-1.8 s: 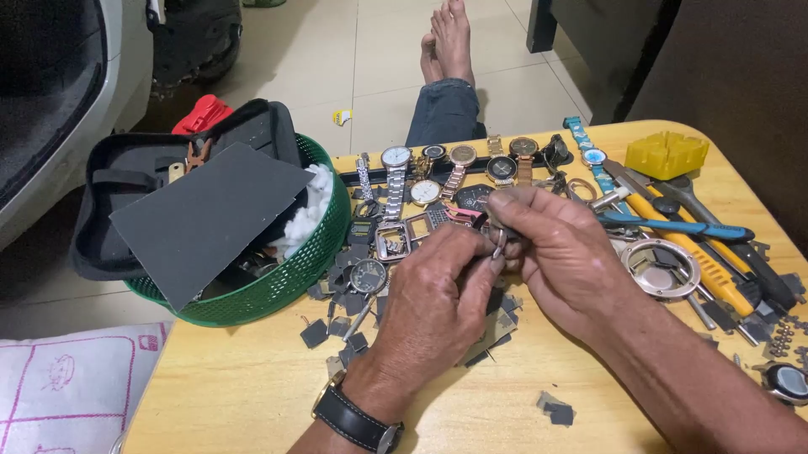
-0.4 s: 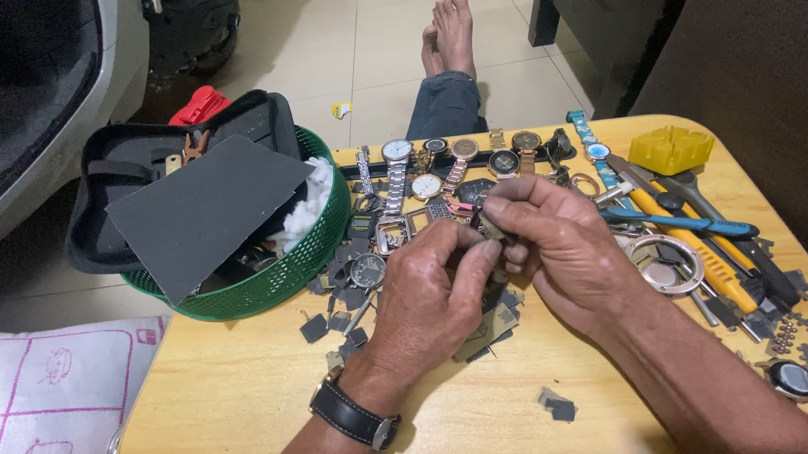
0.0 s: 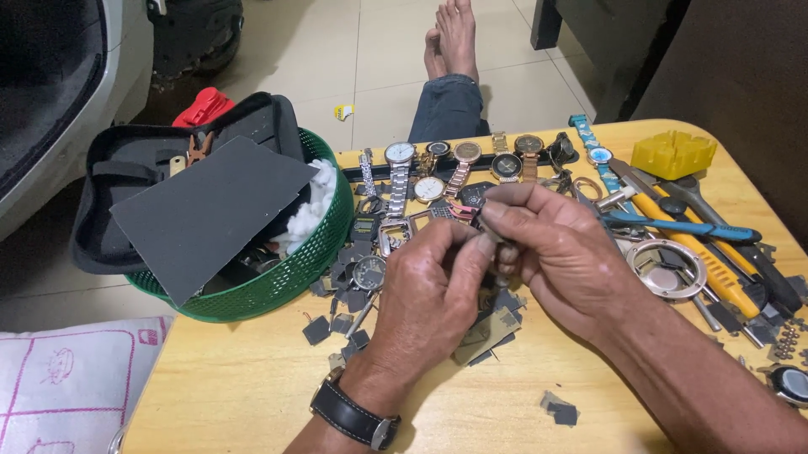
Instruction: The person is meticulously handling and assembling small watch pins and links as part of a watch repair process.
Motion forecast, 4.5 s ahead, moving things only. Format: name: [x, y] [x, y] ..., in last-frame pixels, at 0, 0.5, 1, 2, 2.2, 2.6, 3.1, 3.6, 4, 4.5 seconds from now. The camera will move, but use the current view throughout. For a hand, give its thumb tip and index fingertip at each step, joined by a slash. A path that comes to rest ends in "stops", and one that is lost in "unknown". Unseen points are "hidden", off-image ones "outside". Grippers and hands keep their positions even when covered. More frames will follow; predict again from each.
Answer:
round metal watch case: [487, 230] [489, 233] [484, 237] [484, 229] [499, 236] [498, 236] [477, 224] [490, 233] [505, 240] [487, 239]
small folded sandpaper piece: [490, 228] [492, 222] [493, 220] [496, 217] [505, 211] [506, 212] [482, 241] [504, 220] [502, 211] [492, 211]
left hand: [486, 245]/[484, 257] [490, 255]/[489, 257] [481, 252]/[481, 251] [482, 256]/[482, 258] [494, 263]/[493, 269] [494, 265]/[496, 267] [475, 248]/[477, 246] [486, 252]/[483, 267] [500, 268]/[505, 266] [503, 260]/[466, 195]
right hand: [499, 215]/[488, 200] [500, 209]/[499, 192] [489, 223]/[494, 195] [507, 208]/[491, 193] [517, 194]/[504, 192] [515, 195]/[505, 192] [490, 230]/[488, 188] [506, 200]/[497, 201] [506, 195]/[504, 204] [508, 203]/[488, 193]

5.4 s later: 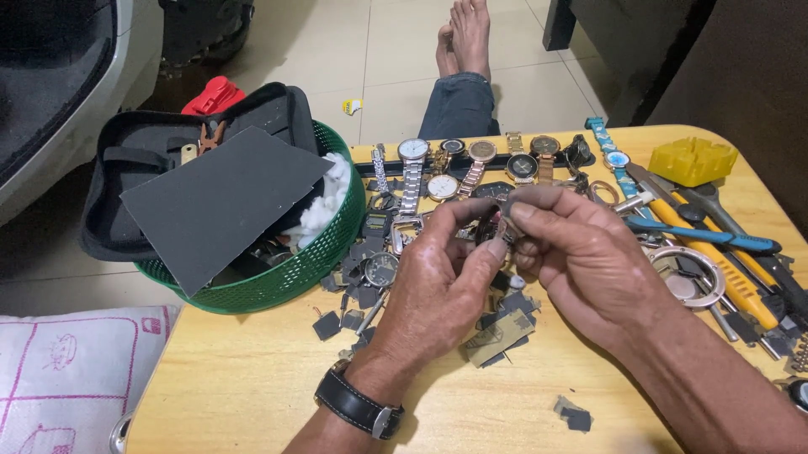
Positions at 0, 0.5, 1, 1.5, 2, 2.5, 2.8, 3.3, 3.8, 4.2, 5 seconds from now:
round metal watch case: [492, 230] [499, 230] [498, 232] [500, 233] [492, 229] [496, 231] [506, 241] [506, 237] [496, 237] [502, 242] [506, 247]
left hand: [492, 248]/[488, 204] [503, 258]/[493, 269] [502, 265]/[494, 273] [507, 264]/[496, 274] [502, 262]/[495, 272] [508, 260]/[502, 265] [503, 278]/[497, 280] [504, 275]/[495, 277] [511, 260]/[494, 223] [510, 270]/[477, 202] [507, 272]/[499, 206]

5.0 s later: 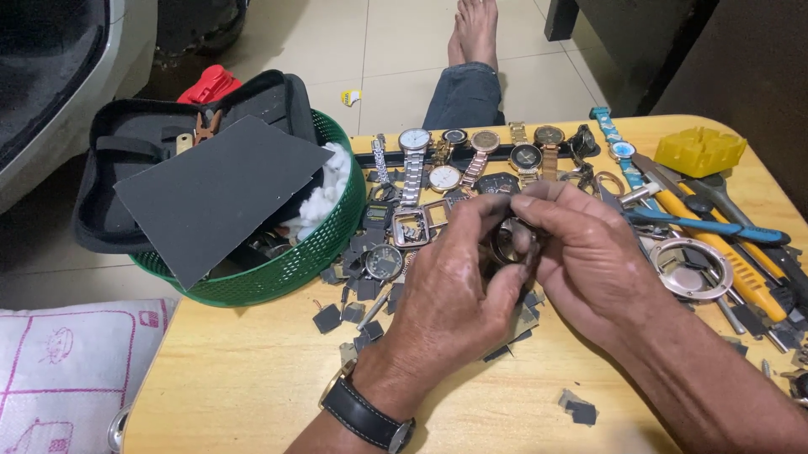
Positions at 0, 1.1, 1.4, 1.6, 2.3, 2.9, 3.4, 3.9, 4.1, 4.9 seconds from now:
round metal watch case: [510, 242] [491, 220] [514, 223] [507, 219] [503, 236] [509, 240] [507, 237] [500, 223] [492, 224] [497, 234]
small folded sandpaper piece: [515, 216] [503, 218] [518, 195] [521, 198] [504, 210] [508, 212] [507, 218] [517, 212] [517, 201] [509, 213]
left hand: [511, 269]/[503, 201] [502, 249]/[505, 229] [504, 258]/[519, 241] [495, 262]/[511, 250] [515, 261]/[492, 207] [519, 268]/[491, 186] [513, 263]/[480, 177] [512, 251]/[471, 166] [503, 253]/[461, 166] [503, 260]/[476, 172]
right hand: [530, 208]/[519, 189] [515, 210]/[505, 198] [532, 191]/[513, 192] [536, 195]/[517, 180] [521, 210]/[511, 195] [523, 204]/[515, 191] [520, 214]/[511, 194] [533, 204]/[523, 186] [539, 201]/[529, 182] [524, 210]/[512, 198]

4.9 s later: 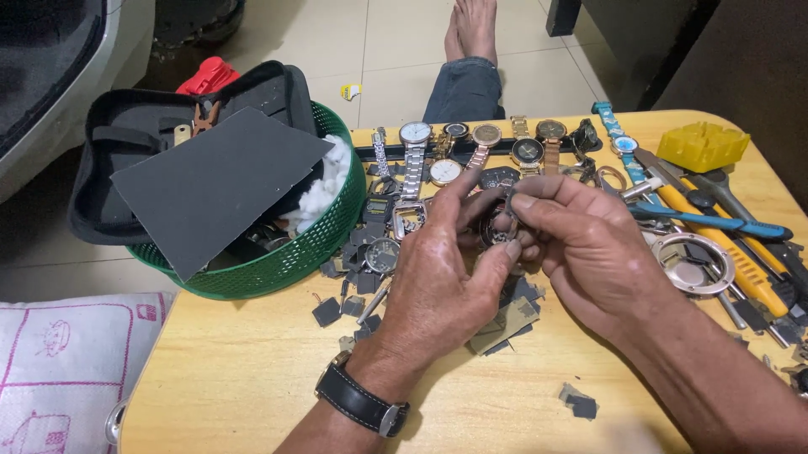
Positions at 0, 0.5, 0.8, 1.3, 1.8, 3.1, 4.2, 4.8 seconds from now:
round metal watch case: [499, 226] [501, 220] [497, 219] [501, 222] [504, 231] [491, 224] [515, 234] [506, 224]
small folded sandpaper piece: [511, 204] [519, 185] [512, 189] [522, 207] [516, 212] [503, 218] [516, 203] [517, 202]
left hand: [505, 252]/[478, 162] [502, 254]/[481, 157] [497, 254]/[476, 157] [499, 256]/[477, 157] [491, 261]/[477, 153] [501, 252]/[471, 162] [509, 260]/[496, 168] [529, 248]/[472, 156]
right hand: [526, 202]/[515, 189] [536, 185]/[527, 174] [534, 194]/[512, 187] [538, 209]/[517, 183] [527, 203]/[503, 191] [522, 207]/[506, 185] [531, 194]/[515, 188] [534, 199]/[521, 182]

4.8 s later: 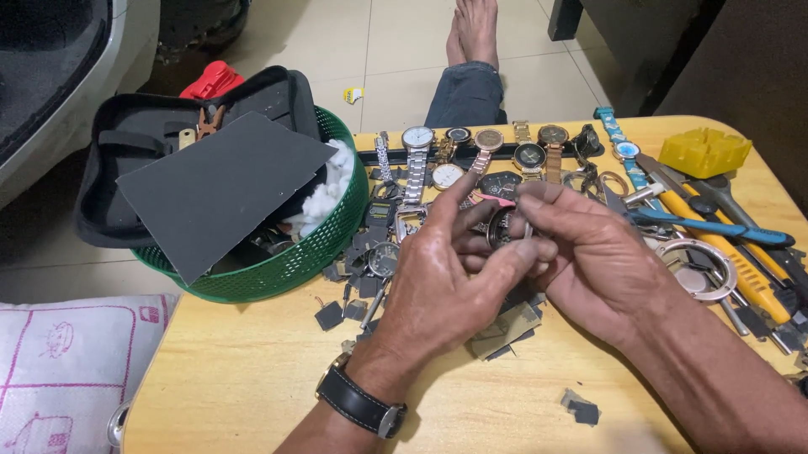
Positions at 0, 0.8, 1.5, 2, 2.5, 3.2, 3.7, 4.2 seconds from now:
round metal watch case: [508, 228] [493, 229] [497, 227] [510, 231] [515, 231] [516, 230] [520, 232] [488, 208]
small folded sandpaper piece: [519, 207] [507, 222] [511, 215] [516, 206] [517, 196] [526, 204] [527, 195] [526, 195]
left hand: [531, 253]/[473, 161] [512, 249]/[494, 201] [518, 249]/[492, 196] [530, 262]/[510, 202] [525, 268]/[503, 185] [520, 261]/[508, 186] [523, 263]/[518, 188] [485, 228]/[490, 164]
right hand: [536, 203]/[522, 186] [521, 218]/[506, 189] [530, 208]/[516, 190] [534, 200]/[520, 187] [539, 190]/[518, 185] [542, 202]/[525, 187] [543, 189]/[523, 189] [543, 196]/[531, 172]

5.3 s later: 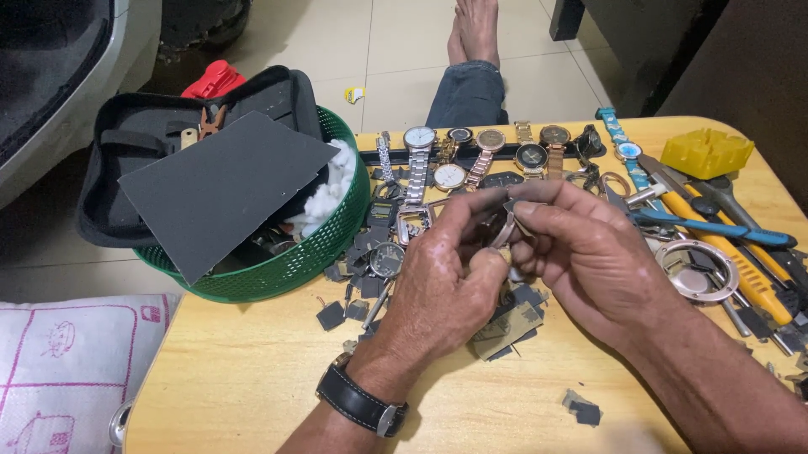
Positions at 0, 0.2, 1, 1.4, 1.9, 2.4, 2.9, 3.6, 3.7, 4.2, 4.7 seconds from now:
round metal watch case: [499, 228] [508, 225] [509, 227] [508, 225] [491, 226] [496, 233] [494, 236] [520, 256] [505, 246] [485, 229] [484, 222]
small folded sandpaper piece: [515, 218] [525, 222] [521, 219] [522, 217] [512, 231] [517, 229] [518, 235] [518, 228] [511, 227] [508, 237] [501, 230]
left hand: [489, 257]/[507, 196] [513, 247]/[506, 240] [508, 248]/[510, 240] [521, 255]/[504, 202] [471, 228]/[491, 203] [469, 223]/[483, 206] [473, 224]/[488, 207] [495, 237]/[507, 237] [485, 230]/[498, 220] [464, 219]/[474, 212] [464, 217]/[474, 191]
right hand: [531, 212]/[513, 194] [536, 211]/[524, 197] [534, 207]/[526, 196] [536, 206]/[518, 190] [524, 213]/[520, 191] [522, 212]/[514, 214] [524, 213]/[512, 191] [524, 212]/[507, 193] [523, 215]/[502, 194] [519, 215]/[511, 206] [519, 211]/[512, 208]

